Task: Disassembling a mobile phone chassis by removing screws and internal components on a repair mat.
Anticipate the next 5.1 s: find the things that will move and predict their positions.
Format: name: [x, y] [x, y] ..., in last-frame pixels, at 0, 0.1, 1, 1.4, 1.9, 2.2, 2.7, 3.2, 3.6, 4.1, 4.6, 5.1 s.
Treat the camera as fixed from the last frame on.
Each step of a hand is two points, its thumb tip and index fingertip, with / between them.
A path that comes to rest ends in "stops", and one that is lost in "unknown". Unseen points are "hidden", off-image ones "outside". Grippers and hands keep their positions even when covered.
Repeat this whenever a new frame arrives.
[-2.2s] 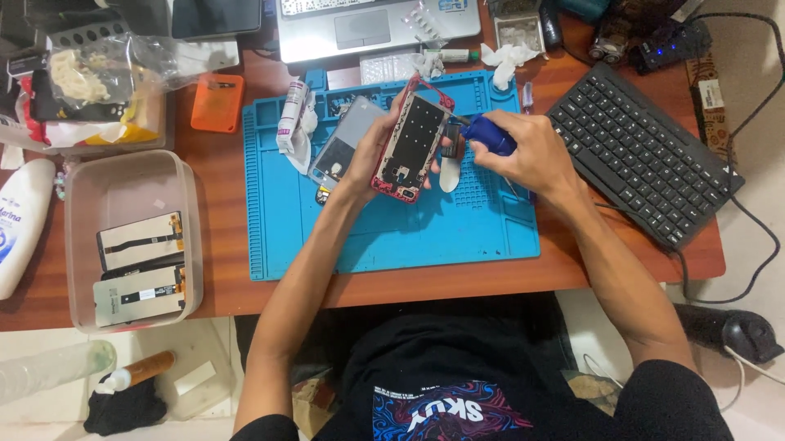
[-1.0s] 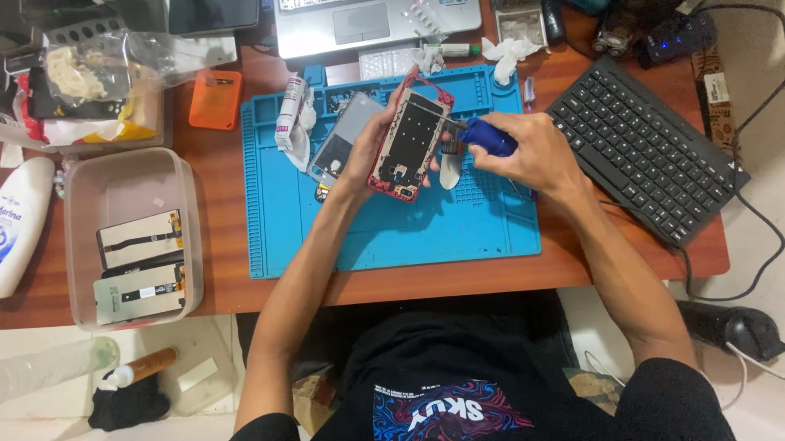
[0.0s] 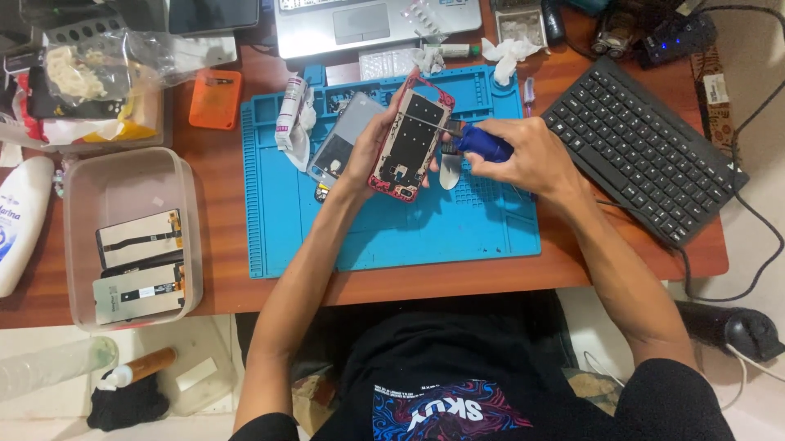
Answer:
red phone chassis: [411, 141] [411, 141] [411, 140] [410, 140] [410, 139] [408, 140] [406, 141] [409, 143] [409, 143] [396, 132] [390, 120] [394, 124]
blue electric rotary tool: [485, 145] [485, 144] [481, 151] [480, 149] [475, 156] [477, 152] [476, 154] [475, 154] [476, 158] [480, 147] [479, 148] [476, 153]
left hand: [397, 106]/[417, 69] [397, 105]/[416, 69] [396, 105]/[413, 65] [396, 110]/[417, 79] [393, 107]/[433, 105] [391, 105]/[435, 105] [390, 103]/[435, 106] [393, 104]/[421, 80] [393, 104]/[421, 79] [375, 102]/[426, 108] [377, 96]/[410, 114] [386, 94]/[417, 117]
right hand: [468, 160]/[472, 137] [468, 161]/[470, 135] [468, 167]/[471, 147] [466, 166]/[467, 136] [461, 172]/[461, 147] [463, 168]/[465, 143] [462, 170]/[463, 145] [462, 172]/[463, 147] [464, 173]/[463, 155] [462, 161]/[468, 131] [461, 160]/[467, 134] [459, 164]/[466, 140]

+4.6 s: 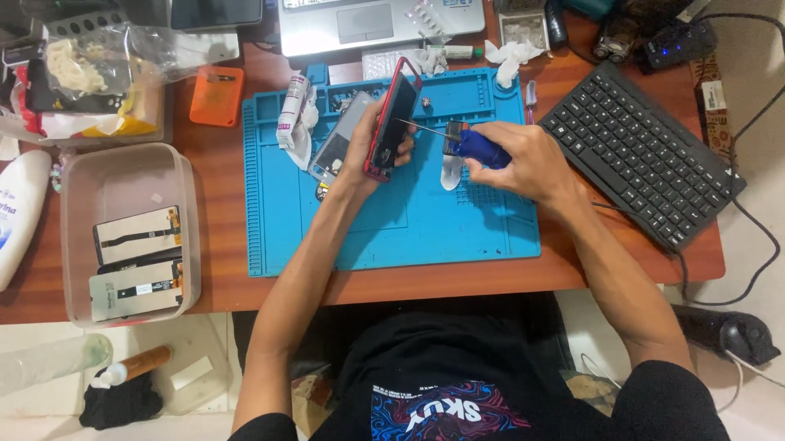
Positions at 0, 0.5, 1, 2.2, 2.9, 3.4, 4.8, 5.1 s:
blue electric rotary tool: [482, 149] [479, 154] [476, 156] [471, 161] stops
right hand: [464, 161]/[470, 135] [461, 165]/[469, 141] [457, 168]/[465, 145] [451, 174]/[459, 149] [449, 176]/[457, 149] stops

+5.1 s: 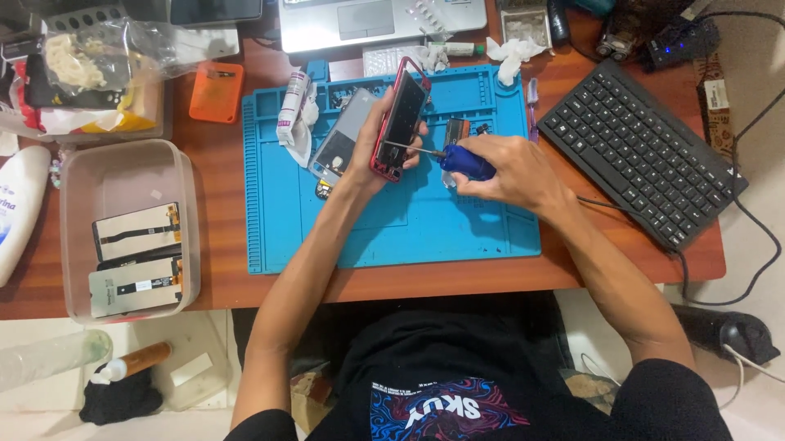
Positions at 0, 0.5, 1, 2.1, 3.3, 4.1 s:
red phone chassis: [400, 119] [401, 120] [400, 119] [398, 117] [377, 99] [373, 96]
left hand: [389, 93]/[427, 104] [387, 93]/[425, 103] [386, 91]/[426, 103] [385, 93]/[425, 103] [350, 83]/[399, 82] [343, 85]/[394, 66]

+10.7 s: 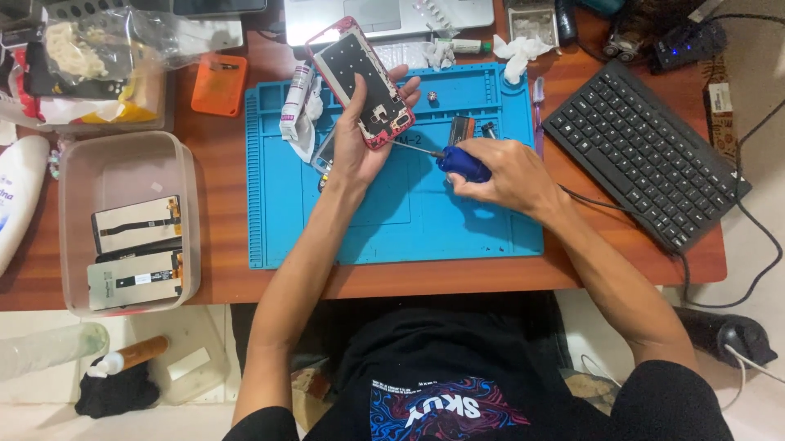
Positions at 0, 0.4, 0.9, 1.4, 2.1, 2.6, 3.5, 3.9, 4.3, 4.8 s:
red phone chassis: [361, 83] [361, 83] [361, 85] [358, 82] [374, 87] [371, 85] [383, 87] [445, 132] [457, 141] [461, 152]
blue electric rotary tool: [465, 164] [464, 167] [463, 167] [460, 174] [465, 167] [467, 165] [476, 151] [488, 161] stops
left hand: [359, 77]/[399, 69] [360, 77]/[392, 66] [362, 79]/[394, 67] [356, 76]/[397, 68] [376, 81]/[407, 75] [374, 82]/[407, 77] [374, 78]/[407, 66] [435, 117]/[448, 107] [429, 114]/[436, 111] [422, 117]/[419, 114]
right hand: [451, 183]/[454, 151] [451, 185]/[452, 153] [450, 185]/[452, 153] [447, 189]/[448, 161] [451, 185]/[452, 154] [454, 181]/[457, 154] [459, 169]/[464, 137] [473, 164]/[458, 147] [469, 152]/[460, 149] [467, 171]/[464, 165]

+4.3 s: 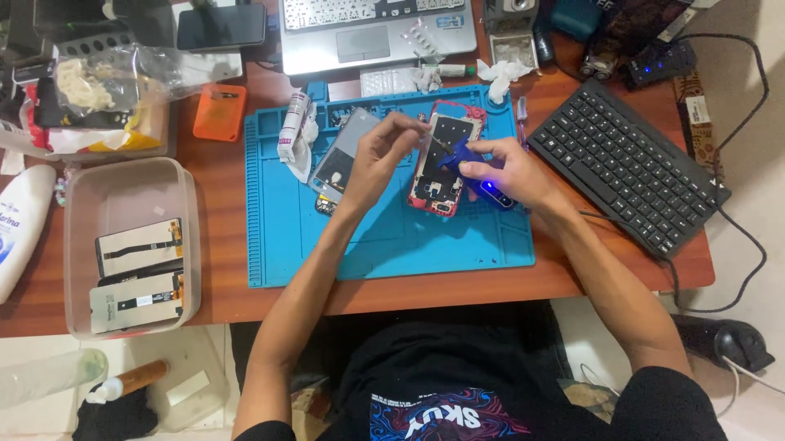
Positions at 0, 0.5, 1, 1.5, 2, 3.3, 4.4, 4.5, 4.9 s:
red phone chassis: [446, 158] [451, 169] [449, 169] [471, 143] [473, 141] [466, 148] stops
blue electric rotary tool: [478, 173] [481, 176] [476, 175] [506, 147] [502, 153] [492, 157] stops
left hand: [418, 133]/[424, 130] [412, 136]/[409, 134] [396, 135]/[393, 134] [324, 92]/[327, 99] [340, 105]/[337, 106] [367, 50]/[362, 46] [376, 44]/[373, 34] stops
right hand: [459, 168]/[450, 166] [456, 185]/[454, 181] [457, 191]/[455, 177] [480, 157]/[477, 149] [476, 161]/[476, 155] [468, 172]/[474, 173] [467, 177]/[466, 167] stops

